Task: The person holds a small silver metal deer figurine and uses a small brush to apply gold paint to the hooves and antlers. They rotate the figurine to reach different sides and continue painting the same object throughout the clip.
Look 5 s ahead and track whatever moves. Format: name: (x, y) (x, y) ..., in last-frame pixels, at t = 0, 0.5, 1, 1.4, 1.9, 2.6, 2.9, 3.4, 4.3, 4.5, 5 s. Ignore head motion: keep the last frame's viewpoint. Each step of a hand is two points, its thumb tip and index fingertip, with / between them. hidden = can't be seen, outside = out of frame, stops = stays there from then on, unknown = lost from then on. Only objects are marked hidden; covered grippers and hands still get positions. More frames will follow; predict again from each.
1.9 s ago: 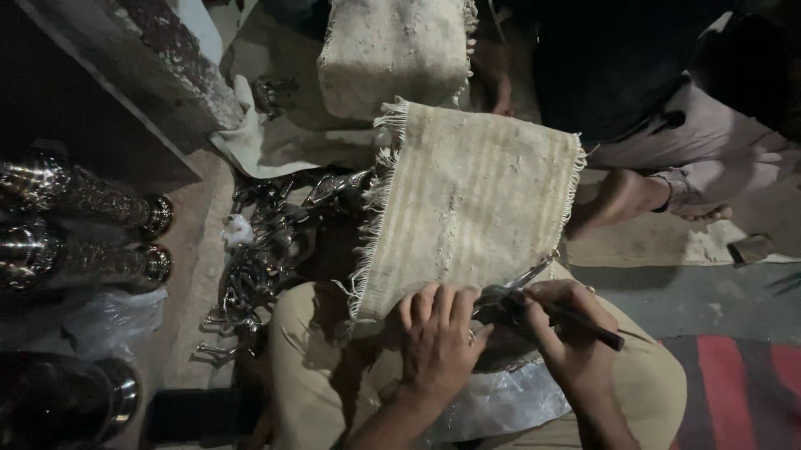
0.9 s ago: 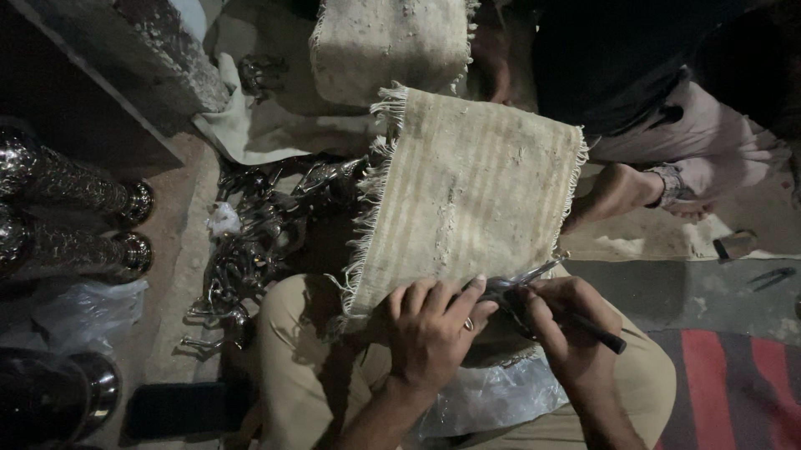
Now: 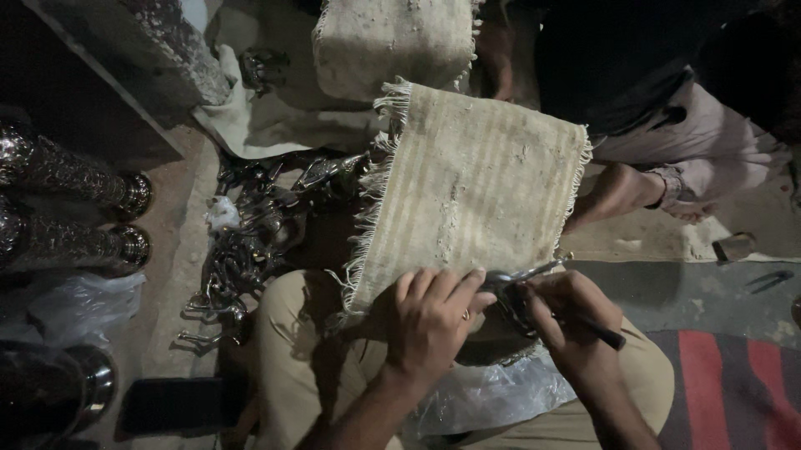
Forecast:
silver metal deer figurine: (508, 295) (536, 256) (612, 162) (611, 139) (599, 114) (585, 91) (597, 85) (624, 74) (625, 76) (625, 82) (638, 90)
thin black-handled brush tool: (581, 323) (609, 289) (713, 200) (713, 178) (752, 123) (705, 102) (717, 98) (751, 97) (748, 118) (757, 117) (758, 120)
left hand: (489, 303)/(477, 274) (523, 245)/(500, 222) (600, 143)/(578, 121) (600, 127)/(557, 115) (591, 101)/(523, 117) (570, 82)/(512, 88) (553, 93)/(541, 58) (585, 78)/(557, 64) (585, 85)/(579, 52) (589, 97)/(583, 57) (599, 107)/(593, 66)
right hand: (531, 298)/(537, 291) (568, 269)/(574, 257) (655, 183)/(664, 170) (651, 148)/(661, 141) (672, 100)/(680, 89) (631, 86)/(643, 76) (645, 82)/(653, 73) (673, 76)/(684, 63) (664, 92)/(682, 77) (669, 93)/(687, 75) (669, 101)/(684, 90)

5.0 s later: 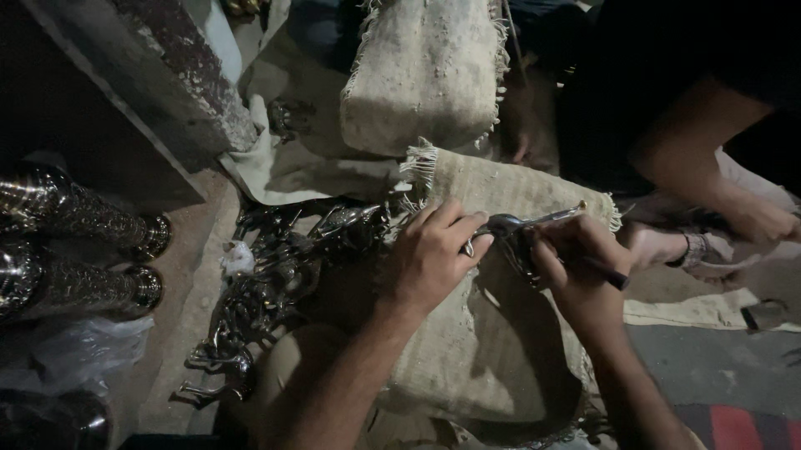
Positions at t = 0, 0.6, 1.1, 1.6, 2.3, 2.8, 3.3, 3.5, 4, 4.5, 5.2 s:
silver metal deer figurine: (512, 236) (509, 234) (502, 316) (497, 306) stops
thin black-handled brush tool: (589, 264) (592, 260) (600, 367) (579, 359) (572, 349) (573, 346) (576, 339) (577, 339) (578, 342) stops
left hand: (489, 243)/(484, 218) (489, 239)/(484, 216) (482, 300)/(482, 278) (501, 332)/(483, 271) (473, 292)/(470, 267) (474, 294)/(470, 267) (475, 291)/(466, 266) (476, 286)/(465, 267) (477, 285)/(464, 263) (476, 285)/(466, 265) (488, 305)/(472, 264)
right hand: (538, 241)/(547, 236) (539, 246)/(544, 233) (549, 345)/(557, 336) (529, 333)/(538, 323) (519, 321)/(527, 313) (516, 323)/(524, 312) (520, 328)/(525, 318) (520, 331)/(523, 319) (521, 335)/(524, 325) (525, 331)/(528, 320) (519, 335)/(522, 323)

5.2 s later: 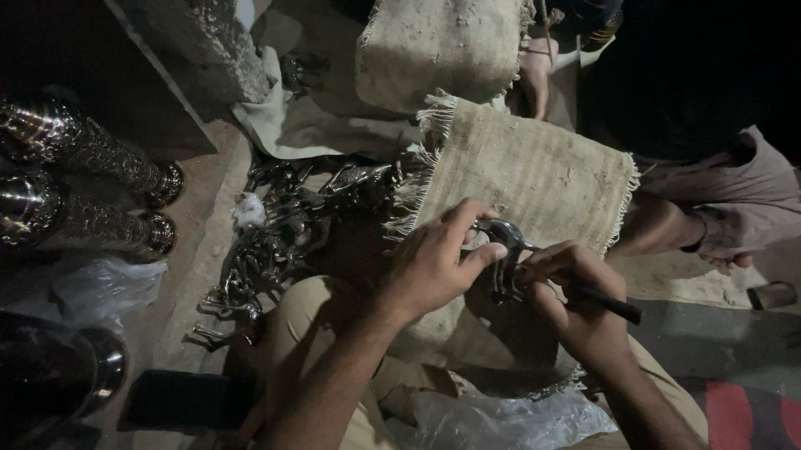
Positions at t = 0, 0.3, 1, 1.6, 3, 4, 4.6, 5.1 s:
thin black-handled brush tool: (592, 295) (590, 295) (590, 297) (589, 294) (592, 278) (590, 288) stops
right hand: (532, 284)/(536, 272) (530, 283)/(533, 271) (529, 289)/(534, 279) (527, 298)/(526, 282) (540, 306)/(534, 292) (542, 311)/(532, 298) (541, 315)/(536, 297) (547, 318)/(531, 302)

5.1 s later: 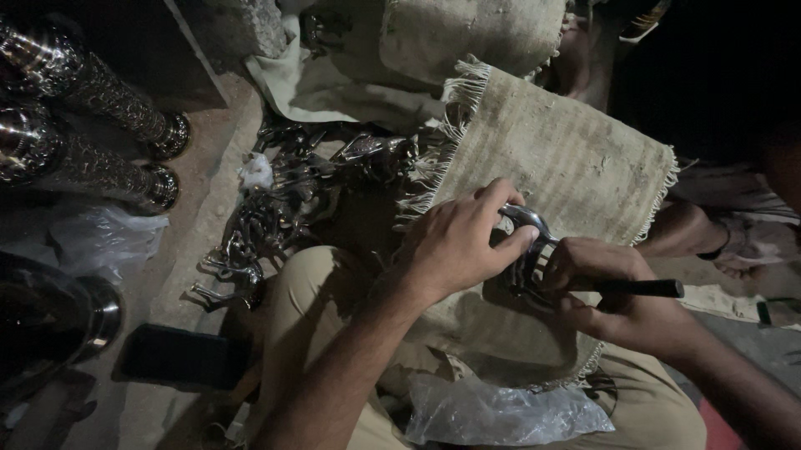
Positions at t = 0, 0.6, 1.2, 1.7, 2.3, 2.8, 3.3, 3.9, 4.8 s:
silver metal deer figurine: (534, 244) (527, 262) (526, 281) (531, 282) (531, 280) (532, 282) (533, 282) (539, 282) (546, 284)
thin black-handled brush tool: (621, 286) (648, 365) (653, 349) (628, 348) (631, 347) (636, 341) (641, 336) (636, 354) (641, 346)
left hand: (530, 235)/(513, 206) (530, 233)/(507, 199) (511, 296)/(511, 246) (516, 299)/(512, 253) (518, 298)/(510, 250) (520, 298)/(511, 249) (519, 300)/(506, 251) (531, 297)/(511, 255) (535, 305)/(511, 266)
right hand: (564, 311)/(549, 292) (604, 327)/(617, 328) (604, 311)/(618, 309) (581, 315)/(588, 313) (585, 312)/(587, 308) (585, 314)/(589, 313) (584, 324)/(582, 318) (592, 323)/(602, 323) (594, 308)/(604, 308)

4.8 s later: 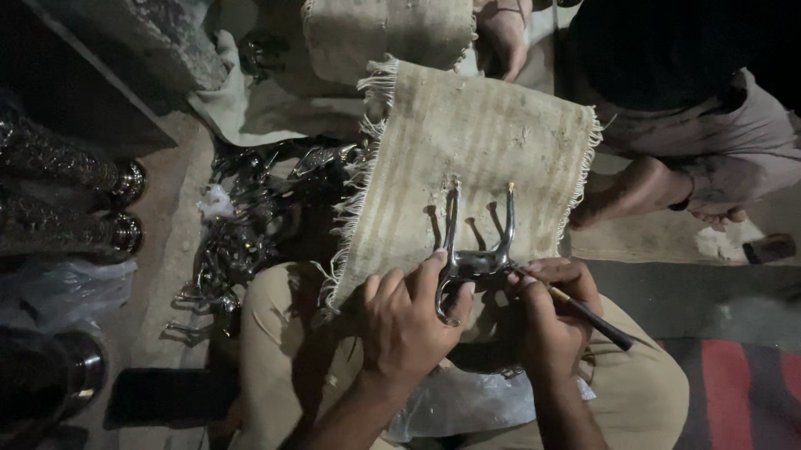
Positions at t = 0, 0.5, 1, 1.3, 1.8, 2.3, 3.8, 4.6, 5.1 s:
silver metal deer figurine: (474, 264) (476, 265) (476, 266) (476, 267) (472, 312) (492, 262) (473, 286) (486, 241) (496, 195)
thin black-handled brush tool: (577, 307) (577, 312) (576, 312) (594, 322) (604, 355) (625, 297) (594, 341) (617, 293) (630, 222)
left hand: (468, 286)/(439, 253) (467, 287)/(439, 251) (465, 286)/(439, 250) (465, 285)/(437, 248) (505, 374)/(440, 317) (506, 255)/(452, 239) (464, 272)/(442, 279) (494, 195)/(448, 233) (472, 87)/(482, 154)
right hand: (531, 279)/(539, 277) (530, 285)/(533, 282) (530, 290)/(535, 289) (546, 296)/(556, 294) (559, 332)/(572, 323) (562, 270)/(575, 265) (532, 308)/(538, 303) (553, 269)/(558, 271) (565, 208)/(570, 205)

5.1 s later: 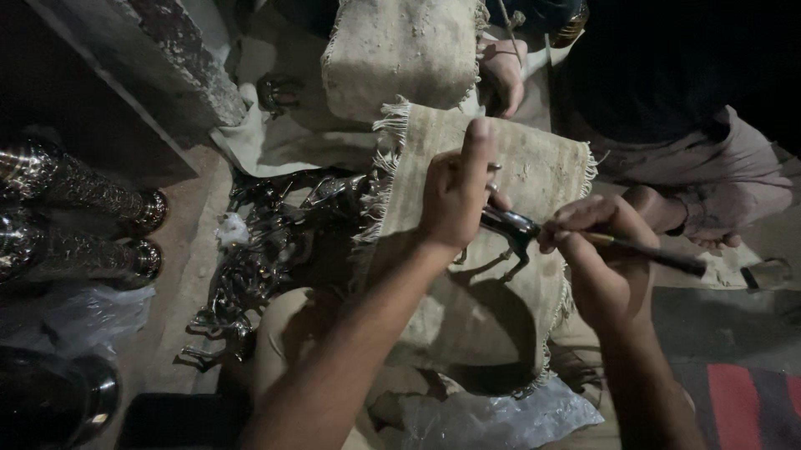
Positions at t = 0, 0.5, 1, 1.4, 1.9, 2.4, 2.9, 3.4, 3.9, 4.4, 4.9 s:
silver metal deer figurine: (503, 222) (504, 207) (505, 205) (505, 202) (505, 201) (483, 232) (470, 271) (483, 271) (484, 271) (486, 271) (481, 264)
thin black-handled brush tool: (625, 247) (620, 221) (619, 219) (621, 218) (625, 245) (652, 316) (588, 325) (593, 315) (588, 310) (588, 310) (597, 307)
left hand: (481, 130)/(489, 186) (483, 114)/(495, 157) (481, 113)/(494, 157) (483, 112)/(492, 158) (480, 112)/(489, 152) (453, 137)/(454, 188) (452, 213)/(439, 247) (481, 218)/(453, 256) (478, 215)/(448, 257) (476, 215)/(454, 255) (472, 206)/(455, 243)
right hand: (566, 235)/(570, 232) (555, 217)/(560, 212) (554, 216)/(557, 213) (556, 221)/(567, 216) (573, 231)/(576, 228) (594, 285)/(603, 288) (532, 303)/(545, 299) (540, 291)/(552, 286) stops

